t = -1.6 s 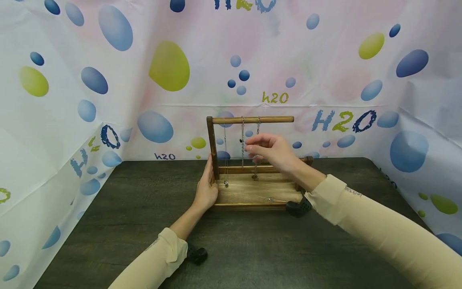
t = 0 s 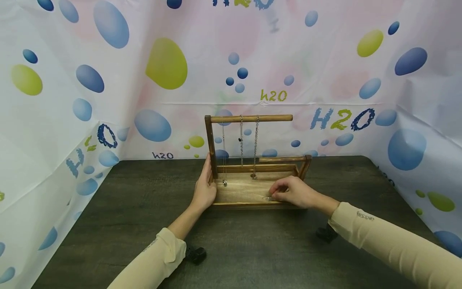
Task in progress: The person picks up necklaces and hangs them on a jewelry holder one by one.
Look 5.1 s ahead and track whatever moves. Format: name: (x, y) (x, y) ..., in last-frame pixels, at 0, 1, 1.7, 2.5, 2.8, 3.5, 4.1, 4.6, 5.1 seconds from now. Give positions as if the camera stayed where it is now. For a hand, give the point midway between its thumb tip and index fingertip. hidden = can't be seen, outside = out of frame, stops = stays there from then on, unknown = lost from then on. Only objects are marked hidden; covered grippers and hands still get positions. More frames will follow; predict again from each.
right hand: (271, 196) (270, 200) (271, 200) (271, 200) (270, 199) (270, 199) (271, 199) (270, 196) (265, 188)

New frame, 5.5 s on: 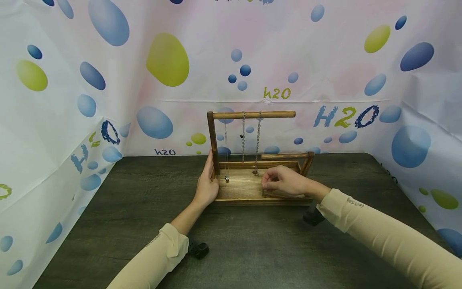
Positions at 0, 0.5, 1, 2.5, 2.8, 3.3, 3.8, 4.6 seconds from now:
thin silver necklace with small pendant: (265, 190) (261, 189) (257, 188) (252, 177) (250, 173) (247, 166) (240, 158) (243, 152)
right hand: (263, 187) (260, 184) (255, 180) (250, 157) (250, 152) (249, 141) (241, 128) (247, 117)

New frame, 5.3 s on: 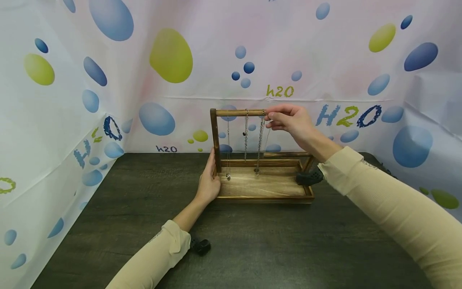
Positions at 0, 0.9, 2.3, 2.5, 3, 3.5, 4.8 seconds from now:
thin silver necklace with small pendant: (266, 144) (281, 142) (312, 138) (308, 137) (295, 138) (294, 134) (275, 135)
right hand: (266, 112) (286, 109) (319, 107) (316, 107) (303, 105) (299, 101) (278, 103)

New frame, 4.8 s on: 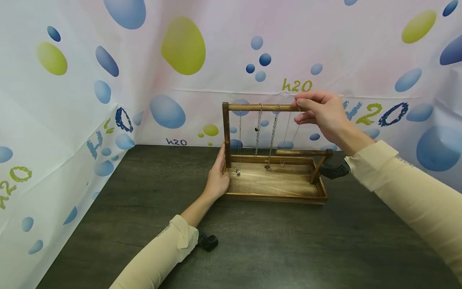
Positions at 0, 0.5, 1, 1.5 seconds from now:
right hand: (295, 99) (296, 114) (296, 117) (296, 120)

